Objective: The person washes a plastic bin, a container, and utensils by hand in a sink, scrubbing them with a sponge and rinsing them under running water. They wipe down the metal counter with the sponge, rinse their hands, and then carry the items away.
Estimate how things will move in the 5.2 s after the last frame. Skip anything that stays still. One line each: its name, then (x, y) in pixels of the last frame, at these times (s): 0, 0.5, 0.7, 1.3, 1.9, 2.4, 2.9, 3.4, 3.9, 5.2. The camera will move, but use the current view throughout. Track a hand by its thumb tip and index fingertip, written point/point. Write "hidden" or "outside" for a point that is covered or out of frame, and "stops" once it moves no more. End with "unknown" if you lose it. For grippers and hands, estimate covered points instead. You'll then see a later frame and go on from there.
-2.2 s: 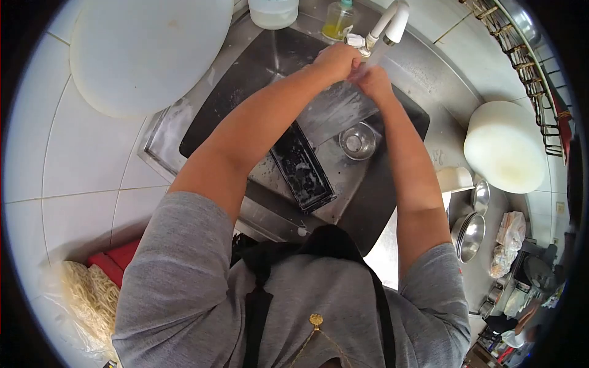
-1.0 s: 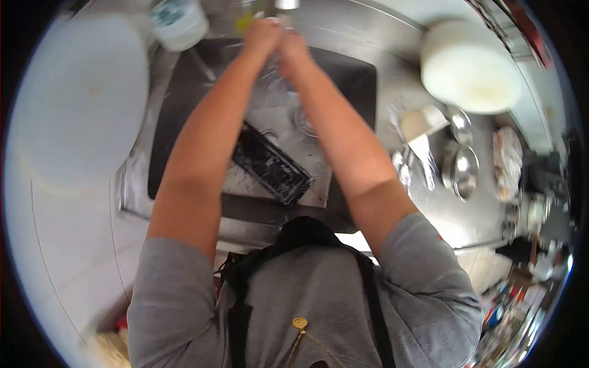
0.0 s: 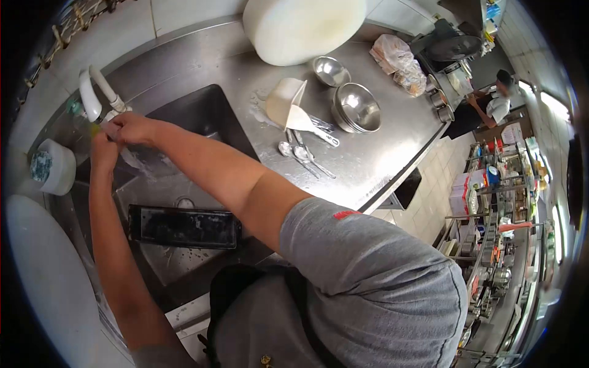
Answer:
clear plastic lid: (143, 158) (131, 176) (136, 175) (158, 161) (373, 171) (414, 192) (386, 171) hidden hidden hidden
long black plastic bin: (184, 227) (184, 227) (184, 227) (184, 227) (185, 227) (186, 197) (151, 170) (148, 167) (136, 192) (150, 165)
left hand: (121, 134)/(120, 126) (117, 143)/(118, 128) (114, 150)/(116, 138) (137, 160)/(143, 152) (217, 254)/(216, 248) (183, 187)/(188, 183) (128, 149)/(131, 148) (128, 132)/(129, 131) (113, 135)/(113, 137) (138, 127)/(138, 117)
right hand: (112, 138)/(107, 136) (124, 125)/(122, 126) (131, 133)/(131, 130) (235, 58)/(219, 54) (464, 234)/(461, 223) (426, 257)/(424, 249) (411, 216)/(415, 215) (144, 163)/(146, 142) (112, 127)/(116, 122) (149, 104)/(144, 105)

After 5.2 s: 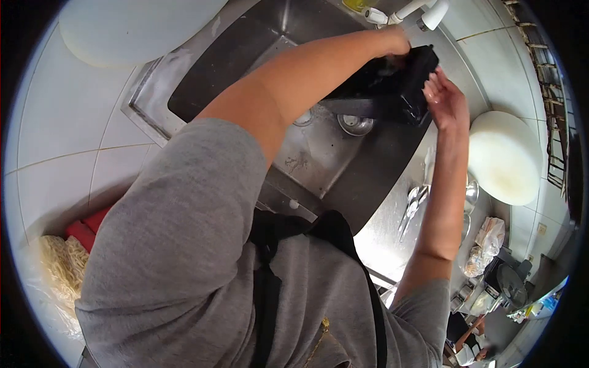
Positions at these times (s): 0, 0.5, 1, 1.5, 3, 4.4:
long black plastic bin: (387, 85) (453, 124) (403, 93) (358, 73) hidden (314, 107)
left hand: (395, 55)/(402, 51) (363, 59)/(355, 55) unknown
right hand: (441, 75)/(435, 67) (532, 195)/(528, 177) unknown

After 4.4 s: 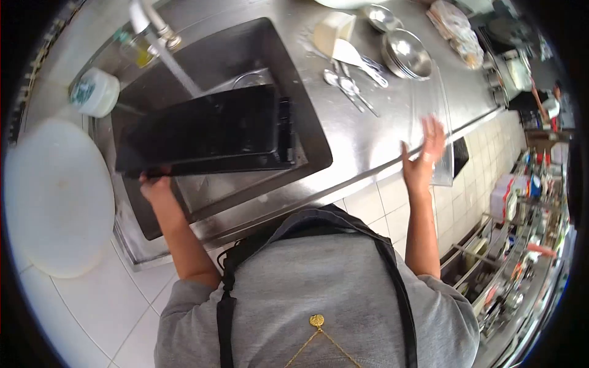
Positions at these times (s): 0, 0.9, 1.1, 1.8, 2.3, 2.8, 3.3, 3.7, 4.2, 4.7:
clear plastic lid: (433, 124) (482, 150) (494, 151) (479, 138) (468, 133) (459, 121) stops
long black plastic bin: (207, 132) (292, 91) (429, 103) (433, 131) (441, 130) (449, 124) (442, 122) stops
small white rectangular container: (333, 32) (333, 32) (333, 32) (333, 32) (333, 32) (333, 32) (337, 30) (258, 24) (198, 90) (192, 84)
small metal spoon: hidden hidden hidden (417, 104) hidden hidden hidden (286, 54) (254, 152) (246, 160)
left hand: (144, 171)/(143, 160) (181, 65)/(193, 33) (433, 21)/(433, 22) (429, 70)/(421, 74) (447, 87)/(429, 72) (447, 103)/(438, 88) (330, 29)/(332, 8) (235, 34)/(228, 22) (183, 100)/(185, 96) (181, 90)/(181, 84)
right hand: (407, 146)/(424, 122) (500, 194)/(501, 188) (509, 206)/(511, 200) (484, 187)/(486, 181) (474, 197)/(489, 165) (474, 162)/(482, 146) (366, 113)/(378, 82) (336, 88)/(347, 65) (327, 88)/(326, 70) (250, 168)/(244, 167)

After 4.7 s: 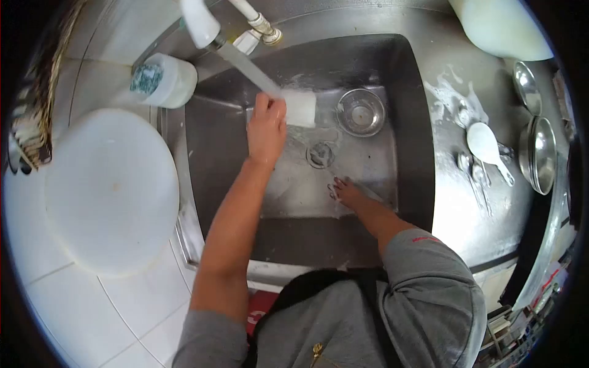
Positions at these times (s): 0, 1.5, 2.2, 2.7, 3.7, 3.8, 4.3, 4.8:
small white rectangular container: (295, 108) (308, 131) (305, 145) (301, 111) (290, 93) (293, 87) (326, 109) (282, 73)
small metal spoon: (337, 189) hidden hidden hidden (264, 130) (266, 129) (305, 140) (269, 121)
left hand: (279, 117)/(281, 111) (285, 116)/(299, 96) (291, 71)/(288, 76) (298, 93)/(296, 95) (272, 83)/(268, 85) (277, 81)/(272, 83) (297, 94)/(306, 88) (267, 71)/(266, 58)
right hand: (338, 199)/(332, 195) (310, 120)/(301, 108) (305, 129)/(299, 122) (319, 97)/(303, 101) (296, 110)/(307, 75) (305, 110)/(312, 71) (348, 109)/(339, 96) (286, 99)/(304, 69)

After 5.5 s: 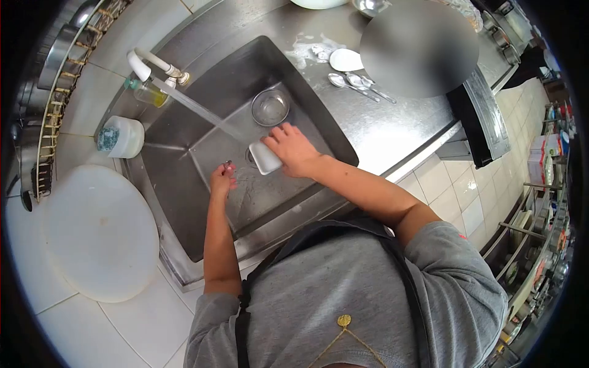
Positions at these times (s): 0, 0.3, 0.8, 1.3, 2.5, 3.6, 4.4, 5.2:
small white rectangular container: (266, 155) (395, 99) (447, 111) (441, 109) stops
white plastic rice paddle: (350, 61) (350, 61) (357, 62) (202, 104) (202, 98) (187, 129) (171, 99) (198, 110)
small metal spoon: (227, 167) (278, 121) (366, 54) hidden (191, 113) hidden hidden hidden
metal tongs: (369, 56) (369, 56) (369, 56) (369, 56) (353, 63) (198, 112) (186, 105) (208, 101)
left hand: (230, 166)/(234, 165) (288, 121)/(286, 119) (382, 67)/(382, 63) (197, 88)/(201, 90) (187, 92)/(188, 86) (173, 107)/(171, 105) (182, 92)/(178, 88) (190, 90)/(185, 86)
right hand: (286, 163)/(271, 138) (405, 122)/(427, 77) (445, 136)/(476, 115) (448, 152)/(461, 136) (375, 64)/(370, 59) (176, 103)/(174, 101) (184, 104)/(179, 91) (376, 90)/(374, 83)

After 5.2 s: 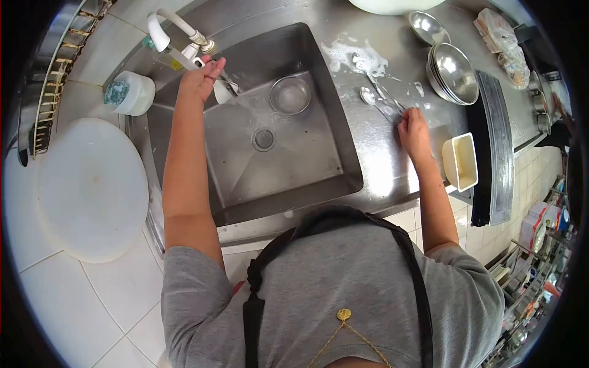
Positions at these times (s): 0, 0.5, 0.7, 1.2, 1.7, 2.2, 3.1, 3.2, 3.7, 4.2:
white plastic rice paddle: (215, 85) (213, 84) (213, 87) (203, 93) (168, 115) (200, 112) (198, 113) (197, 115) (201, 85) (195, 115)
small metal spoon: hidden hidden hidden (215, 94) (176, 122) (206, 116) (204, 119) (202, 121) (200, 123) (198, 125)
metal tongs: (227, 81) (227, 81) (225, 84) (220, 79) (181, 105) (211, 102) (212, 101) (211, 103) (208, 97) (203, 105)
bunch of metal spoons: (380, 98) (365, 83) (362, 74) (270, 87) (222, 90) (243, 97) (235, 108) stops
left hand: (210, 65)/(207, 59) (208, 64)/(205, 58) (206, 66)/(204, 61) (207, 59)/(209, 56) (178, 82)/(178, 83) (220, 77)/(216, 84) (214, 87)/(212, 88) (214, 89)/(212, 90) (213, 87)/(211, 88) (211, 93)/(208, 95)
right hand: (404, 121)/(405, 113) (366, 95)/(369, 91) (373, 82)/(377, 76) (258, 84)/(257, 84) (207, 85)/(202, 89) (225, 86)/(218, 95) (214, 106)/(208, 112) (215, 105)/(208, 110) (216, 91)/(211, 99) (216, 95)/(213, 105)

